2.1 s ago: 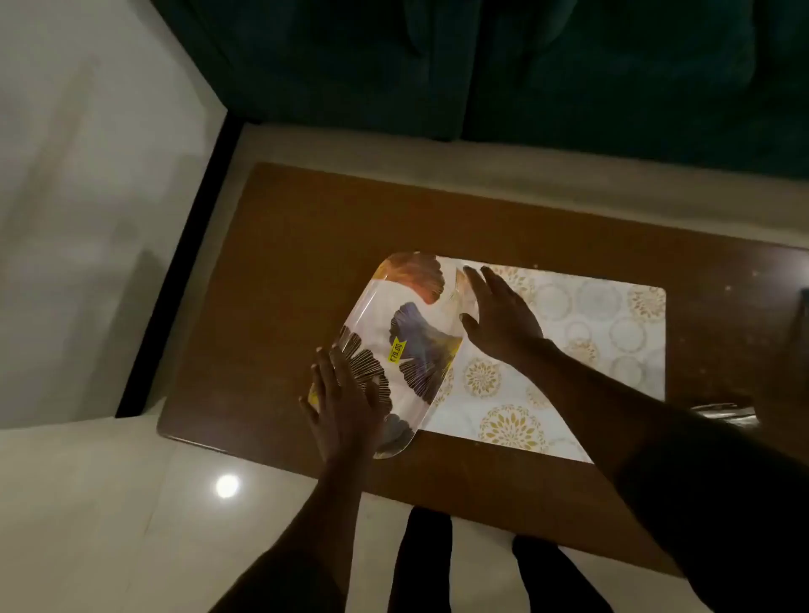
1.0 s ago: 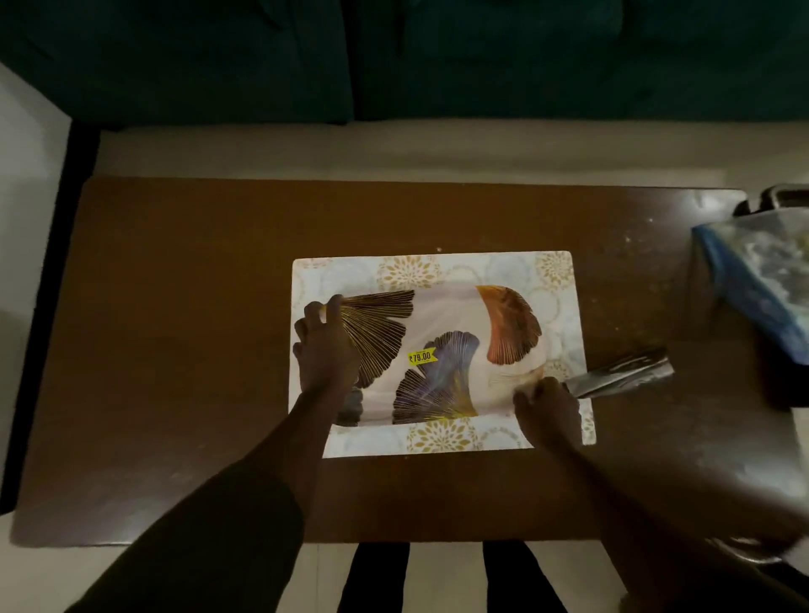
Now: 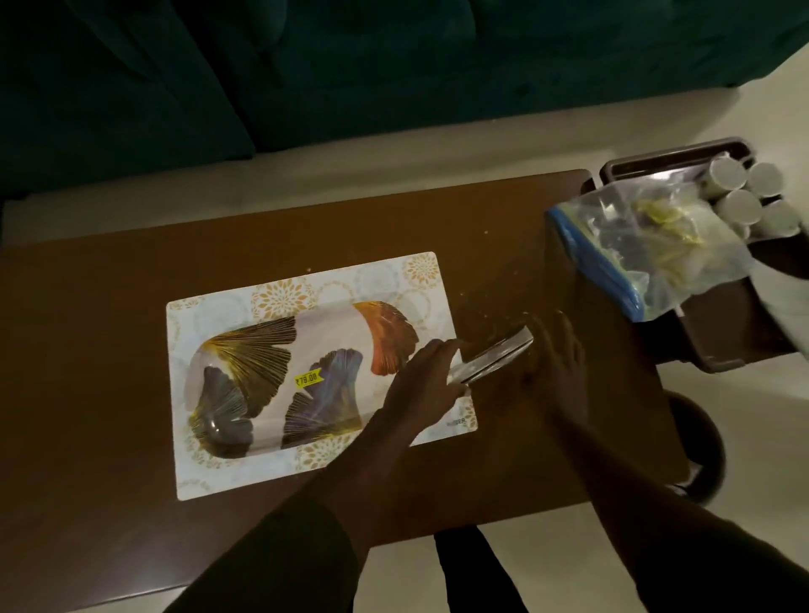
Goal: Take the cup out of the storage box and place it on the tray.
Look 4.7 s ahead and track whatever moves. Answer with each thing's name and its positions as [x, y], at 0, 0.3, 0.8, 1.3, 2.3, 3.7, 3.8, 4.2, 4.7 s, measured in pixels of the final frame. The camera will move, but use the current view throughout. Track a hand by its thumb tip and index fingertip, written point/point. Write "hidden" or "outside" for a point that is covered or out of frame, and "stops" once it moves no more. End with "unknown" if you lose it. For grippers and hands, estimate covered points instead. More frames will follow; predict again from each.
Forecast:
steel napkin holder: [490, 358] [495, 350] [470, 352] [471, 352] [473, 335] stops
white cup: [738, 211] [738, 211] [738, 211] [738, 211] [738, 211] [683, 166] [602, 179] [331, 288] [290, 346]
white cup: [776, 220] [776, 220] [776, 220] [776, 220] outside [723, 166] [646, 174] [399, 255] [344, 348]
left hand: [471, 389]/[464, 342] [477, 361]/[478, 332] [454, 317]/[472, 308] [450, 303]/[470, 288] [728, 222]/[723, 190] [698, 183]/[664, 138] [626, 193]/[582, 150] [356, 302]/[313, 269] [312, 356]/[277, 325]
right hand: [524, 370]/[537, 313] [524, 352]/[522, 330] [472, 380]/[488, 369] [490, 342]/[503, 342] [799, 226]/outside [705, 186]/[735, 155] [631, 197]/[657, 163] [400, 288]/[396, 233] [374, 355]/[323, 336]

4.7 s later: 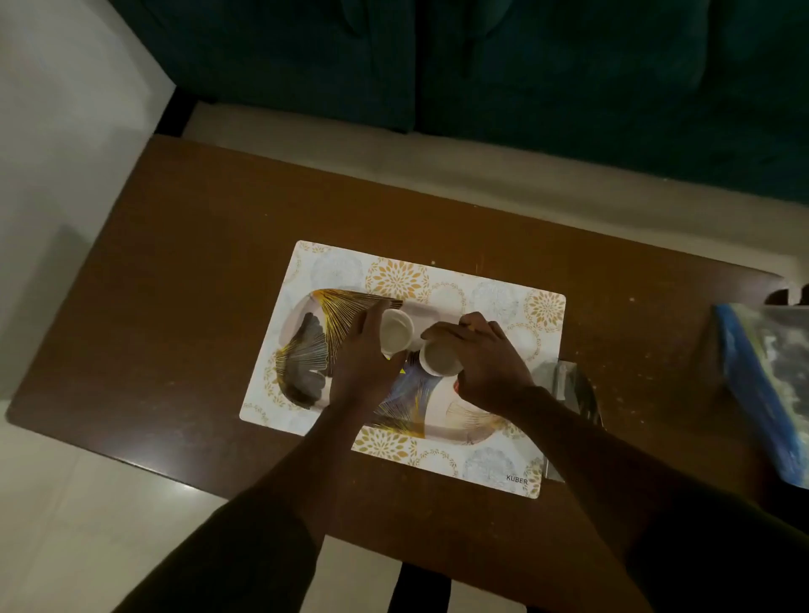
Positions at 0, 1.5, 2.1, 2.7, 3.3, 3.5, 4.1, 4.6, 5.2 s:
white cup: [441, 355] [437, 341] [434, 335] stops
left hand: [409, 349]/[390, 305] [403, 339]/[389, 303] [396, 340]/[387, 300] [393, 301]/[398, 252] [736, 335]/[736, 299] outside outside outside outside
right hand: [470, 376]/[429, 336] [432, 358]/[444, 315] [429, 349]/[442, 315] [496, 290]/[521, 266] outside outside outside outside outside

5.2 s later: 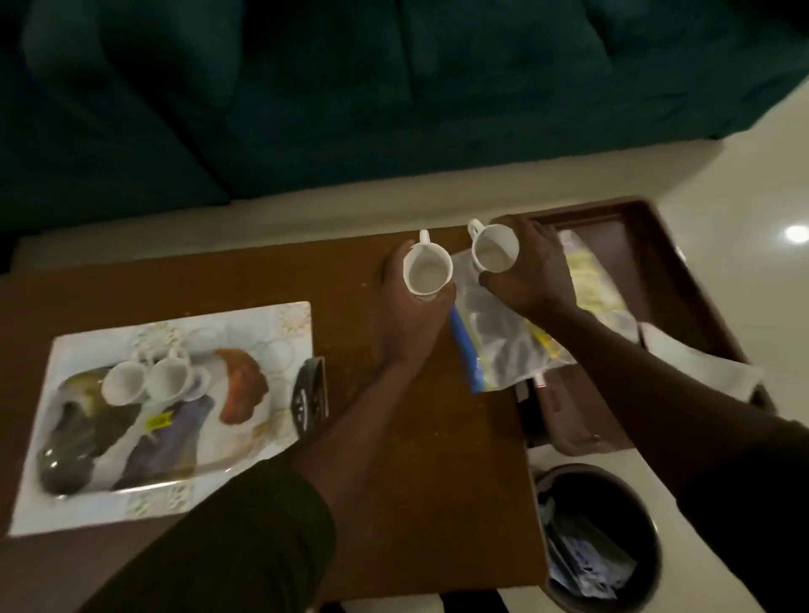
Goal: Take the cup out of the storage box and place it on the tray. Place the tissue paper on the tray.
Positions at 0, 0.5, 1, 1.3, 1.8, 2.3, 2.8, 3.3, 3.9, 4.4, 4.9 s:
white cup: [427, 268] [143, 411] [132, 451] [124, 461] [125, 450] [136, 427] [113, 434] stops
white cup: [494, 248] [213, 375] [199, 442] [196, 439] [186, 432] [180, 420] [172, 422] stops
folded white tissue paper: [702, 367] [702, 367] [702, 367] [702, 367] [702, 367] [702, 367] [702, 367] [702, 367] [702, 367] [698, 383] [717, 376]
left hand: [456, 277]/[416, 243] [166, 410]/[105, 395] [145, 456]/[94, 446] [128, 473]/[68, 442] [120, 478]/[85, 444] [122, 444]/[99, 425] [75, 452]/[42, 420] [201, 357]/[187, 330] [566, 342]/[557, 310] [692, 426]/[673, 384] [685, 386]/[679, 385]
right hand: [478, 275]/[494, 238] [189, 421]/[187, 356] [203, 470]/[165, 427] [172, 483]/[184, 406] [153, 471]/[184, 412] [151, 447]/[169, 417] [180, 417]/[189, 378] [318, 350]/[318, 312] [661, 372]/[676, 340] [736, 401]/[761, 391] [737, 378]/[739, 376]

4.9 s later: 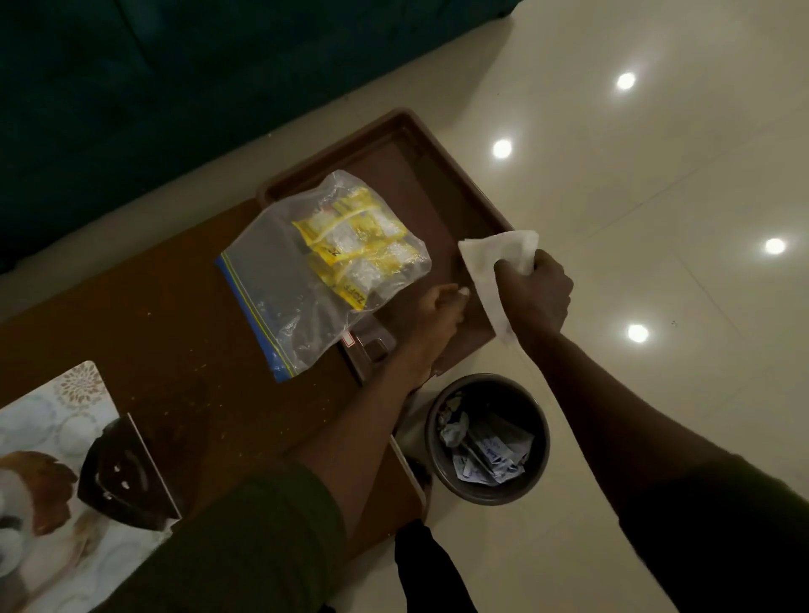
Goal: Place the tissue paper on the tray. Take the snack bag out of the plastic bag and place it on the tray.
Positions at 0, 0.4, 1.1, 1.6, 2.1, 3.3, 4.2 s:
folded white tissue paper: [496, 268] [421, 277] [177, 393] [109, 459] [103, 462] [88, 462] [88, 462]
clear zip bag with blue seal: [322, 269] [322, 269] [322, 269] [322, 269] [322, 269] [322, 269] [260, 199]
left hand: [464, 291]/[467, 290] [361, 249]/[409, 268] [118, 383]/[114, 349] [64, 431]/[67, 434] [58, 455]/[90, 442] [222, 341]/[217, 327] [180, 167]/[192, 157]
right hand: [502, 266]/[507, 262] [393, 282]/[407, 264] [123, 454]/[135, 424] [68, 517]/[76, 487] [82, 508]/[93, 497] [261, 317]/[265, 303] [135, 133]/[179, 134]

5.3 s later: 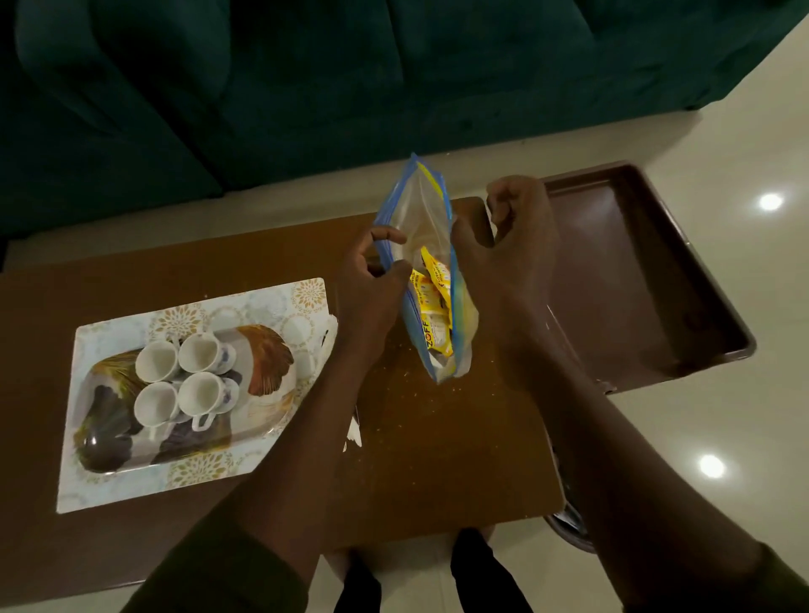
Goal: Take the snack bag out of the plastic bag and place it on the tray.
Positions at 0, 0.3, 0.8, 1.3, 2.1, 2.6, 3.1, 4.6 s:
clear zip bag with blue seal: [427, 272] [444, 282] [458, 280] [462, 264] [451, 254] [483, 243] [506, 237] [508, 245]
yellow soya chunks packet: [430, 313] [430, 313] [435, 298] [458, 274] [654, 148] [620, 314] [610, 305] [610, 305]
yellow soya chunks packet: [437, 276] [437, 276] [437, 276] [437, 276] [437, 276] [437, 276] [437, 276] [480, 249]
left hand: [406, 267]/[403, 242] [420, 263]/[414, 240] [422, 275]/[422, 247] [424, 255]/[414, 225] [422, 230]/[389, 176] [459, 217]/[443, 157] [486, 199]/[480, 140] [472, 230]/[458, 175]
right hand: [465, 220]/[487, 200] [436, 234]/[431, 232] [431, 313]/[437, 310] [454, 261]/[475, 271] [658, 149]/[632, 125] [601, 292]/[587, 278] [600, 274]/[601, 253] [490, 243]/[493, 245]

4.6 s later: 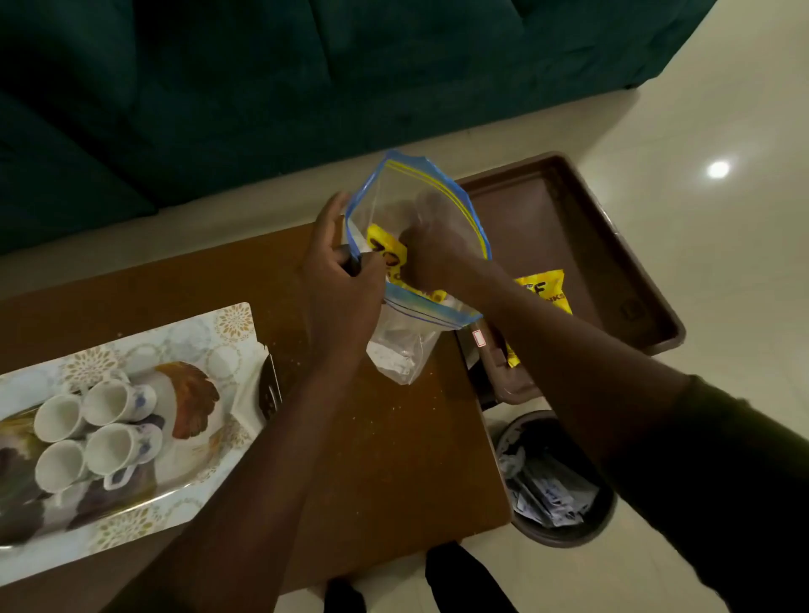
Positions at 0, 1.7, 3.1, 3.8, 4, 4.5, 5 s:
clear zip bag with blue seal: [413, 263] [437, 252] [398, 350] [395, 325] [421, 326] [410, 354] [439, 397]
yellow soya chunks packet: [398, 263] [589, 308] stops
left hand: [366, 253]/[344, 194] [393, 240]/[361, 183] [327, 306]/[267, 283] [334, 310]/[314, 306] [390, 358]/[362, 327] [395, 328]/[392, 329] [430, 362]/[451, 355]
right hand: [403, 258]/[409, 258] [573, 261]/[561, 225] [446, 302]/[455, 265] [448, 319]/[469, 281] [459, 288]/[470, 273] [441, 322]/[440, 314] [425, 430]/[443, 371]

